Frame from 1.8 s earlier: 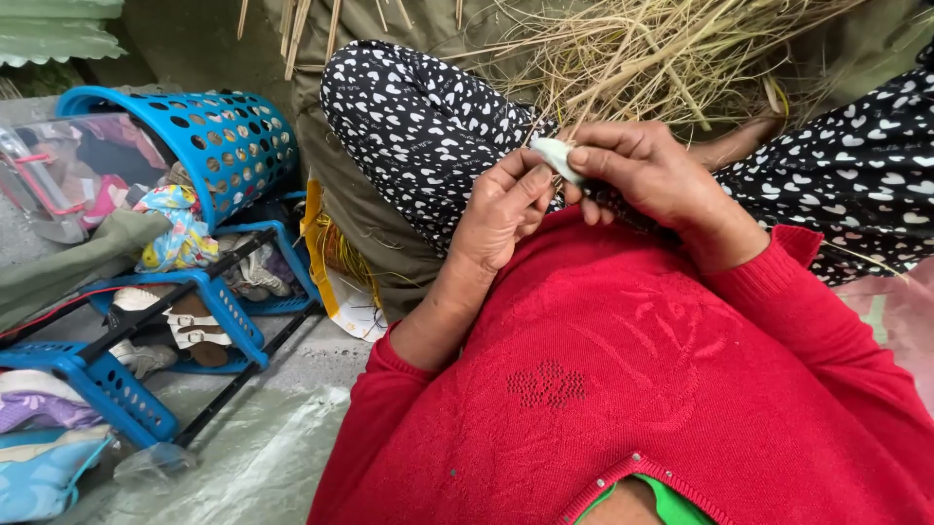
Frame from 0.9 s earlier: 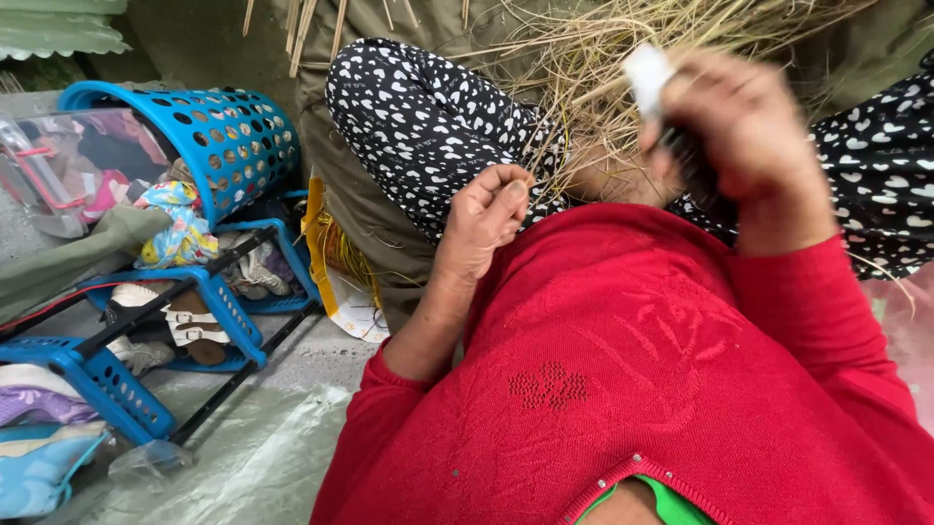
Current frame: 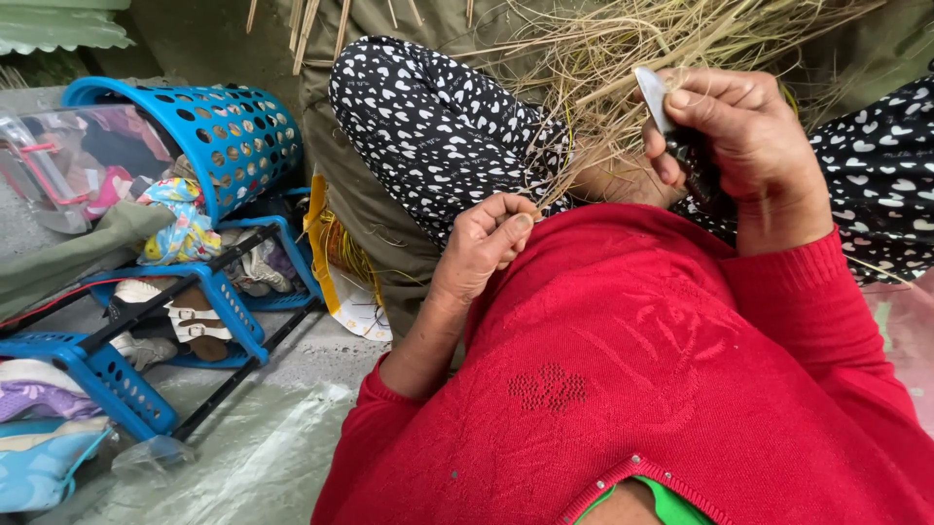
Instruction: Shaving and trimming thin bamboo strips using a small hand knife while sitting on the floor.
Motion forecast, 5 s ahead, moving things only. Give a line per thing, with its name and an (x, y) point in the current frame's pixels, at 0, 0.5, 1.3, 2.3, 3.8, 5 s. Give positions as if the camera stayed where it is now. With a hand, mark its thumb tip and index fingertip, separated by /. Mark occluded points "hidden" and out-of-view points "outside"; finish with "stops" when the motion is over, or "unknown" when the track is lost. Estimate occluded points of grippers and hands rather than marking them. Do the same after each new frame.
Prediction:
small black-handled knife: (683, 143) (631, 175) (730, 94) (673, 130) (637, 130) (616, 170)
thin bamboo strip: (635, 124) (628, 104) (55, 279) (590, 57) (655, 26) (630, 76)
left hand: (531, 216)/(536, 210) (547, 194)/(554, 188) (53, 281)/(33, 290) outside (565, 134)/(574, 123) (556, 171)/(561, 162)
right hand: (677, 101)/(655, 92) (615, 137)/(603, 148) (752, 6)/(733, 8) (662, 85)/(639, 76) (623, 86)/(601, 82) (600, 136)/(586, 149)

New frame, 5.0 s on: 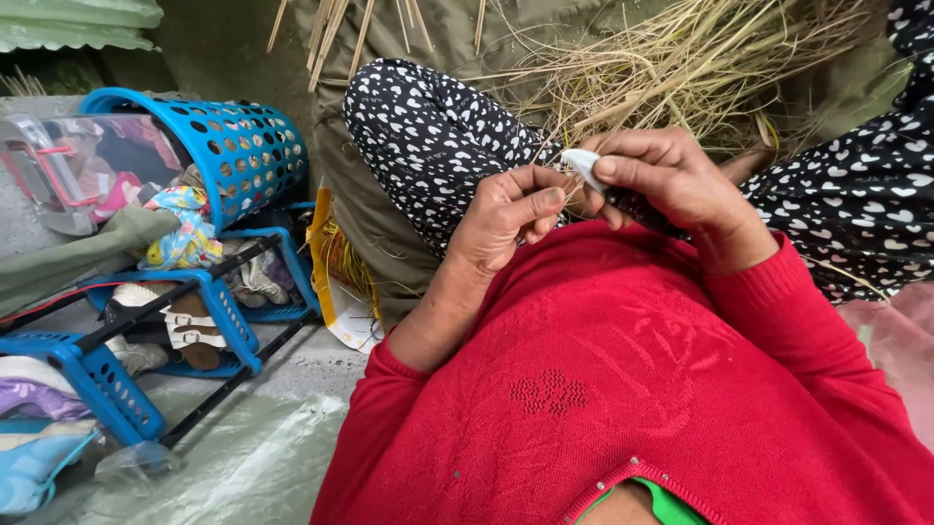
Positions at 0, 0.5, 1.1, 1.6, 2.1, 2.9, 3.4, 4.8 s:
small black-handled knife: (620, 194) (701, 138) (616, 204) (661, 171) (758, 95) (596, 206) (640, 181) (630, 192)
thin bamboo strip: (635, 108) (643, 134) (641, 116) (643, 120) (620, 155) (613, 120) (644, 112) (633, 123)
left hand: (562, 193)/(568, 185) (532, 234)/(536, 223) (560, 207)/(566, 194) (534, 232)/(542, 220) (493, 255)/(500, 242) (560, 183)/(562, 173) (548, 208)/(555, 198) (540, 220)/(548, 211)
right hand: (605, 162)/(592, 173) (697, 95)/(684, 109) (601, 182)/(575, 174) (645, 141)/(624, 143) (759, 40)/(735, 35) (583, 176)/(559, 157) (631, 145)/(615, 157) (615, 155)/(595, 157)

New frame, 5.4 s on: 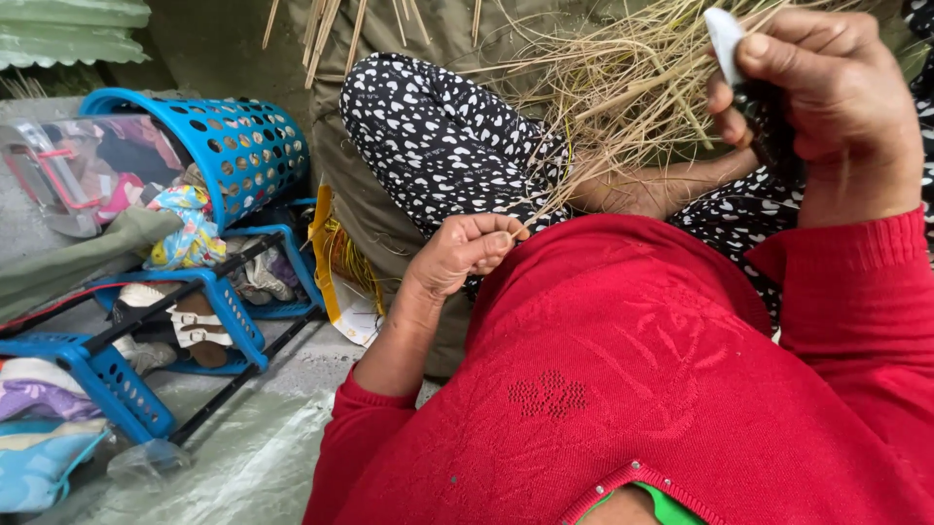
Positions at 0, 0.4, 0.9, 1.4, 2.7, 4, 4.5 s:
small black-handled knife: (756, 99) (871, 72) (604, 204) (628, 183) (604, 180) (628, 192) (709, 137)
thin bamboo strip: (635, 131) (618, 141) (625, 112) (637, 104) (620, 99) (639, 116) (630, 143)
left hand: (507, 241)/(522, 234) (486, 239)/(498, 235) (559, 183)/(564, 170) (545, 204)/(551, 192) (548, 177)/(549, 170) (545, 207)/(555, 205) (505, 252)/(517, 247)
right hand: (746, 51)/(729, 52) (871, 2)/(848, 14) (593, 169)/(568, 157) (617, 147)/(600, 149) (588, 146)/(583, 158) (614, 163)/(591, 168) (699, 97)/(676, 91)

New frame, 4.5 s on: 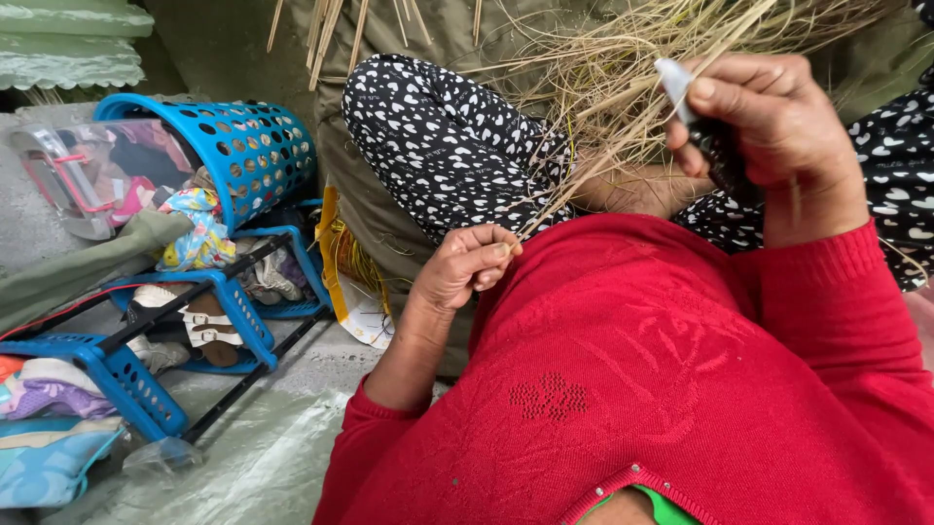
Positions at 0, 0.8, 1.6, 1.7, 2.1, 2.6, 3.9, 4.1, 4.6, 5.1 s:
small black-handled knife: (708, 134) (634, 180) (720, 104) (787, 69) (628, 189) (626, 189) (622, 197) (625, 191) (679, 145) (806, 78)
thin bamboo strip: (628, 141) (644, 94) (619, 129) (592, 117) (593, 94) (643, 106) (646, 107) (641, 111) (633, 125) (573, 110)
left hand: (504, 253)/(517, 248) (565, 180)/(575, 183) (505, 236)/(515, 232) (497, 231)/(506, 226) (539, 185)/(541, 177) (559, 199)/(565, 195) (561, 198)/(566, 197) (555, 205)/(560, 203) (528, 236)/(538, 227) (511, 225)/(521, 220)
right hand: (697, 93)/(674, 87) (628, 142)/(604, 146) (735, 30)/(724, 47) outside/(777, 3) (615, 150)/(587, 139) (613, 158)/(596, 165) (609, 167)/(597, 179) (612, 161)/(599, 173) (667, 107)/(658, 114) (826, 4)/(804, 14)

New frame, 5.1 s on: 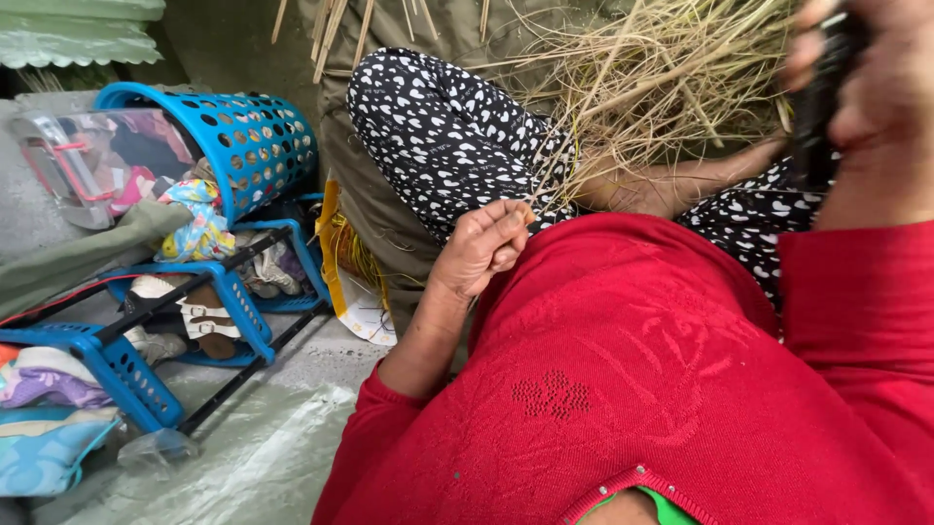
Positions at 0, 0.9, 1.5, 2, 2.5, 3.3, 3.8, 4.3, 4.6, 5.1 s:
small black-handled knife: (825, 80) (669, 147) (711, 136) (659, 164) (755, 93) (661, 162) (783, 83) (760, 87) (614, 191) (694, 124)
thin bamboo strip: (587, 105) (644, 98) (587, 87) (656, 90) (640, 112) (656, 90) (588, 96) (645, 100) (632, 98) (643, 100)
left hand: (519, 221)/(529, 216) (546, 189)/(551, 185) (523, 194)/(526, 195) (560, 199)/(561, 201) (524, 221)/(525, 221) (556, 201)/(560, 200) (519, 204)/(522, 203) (537, 202)/(544, 193) (564, 173)/(569, 167) (535, 206)/(545, 201)
right hand: (848, 5)/(826, 14) (654, 109)/(640, 107) (708, 86)/(684, 54) (639, 129)/(618, 125) (787, 18)/(775, 7) (640, 131)/(620, 133) (789, 6)/(773, 13) (745, 31)/(724, 3) (604, 152)/(592, 161) (680, 79)/(669, 84)

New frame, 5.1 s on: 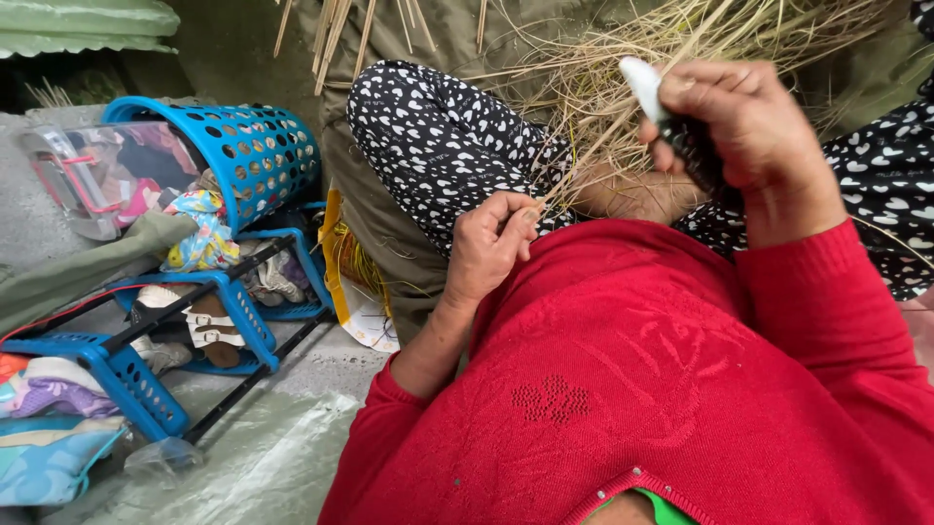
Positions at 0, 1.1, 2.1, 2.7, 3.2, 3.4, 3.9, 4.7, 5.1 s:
small black-handled knife: (682, 134) (678, 142) (630, 172) (730, 107) (745, 86) (624, 178) (624, 186) (810, 80) (743, 125)
thin bamboo strip: (630, 111) (620, 132) (637, 94) (610, 115) (609, 114) (597, 112) (641, 104) (610, 150) (565, 102)
left hand: (528, 216)/(538, 212) (524, 229)/(533, 227) (536, 183)/(539, 174) (475, 204)/(476, 197) (500, 209)/(510, 204) (531, 197)/(538, 192) (543, 202)/(550, 203) (462, 250)/(471, 244) (487, 207)/(490, 193)
right hand: (666, 90)/(655, 95) (662, 105)/(644, 106) (612, 134)/(598, 143) (728, 42)/(707, 33) (749, 21)/(731, 9) (614, 137)/(598, 142) (612, 154)/(604, 169) (827, 18)/(790, 35) (744, 109)/(711, 59)

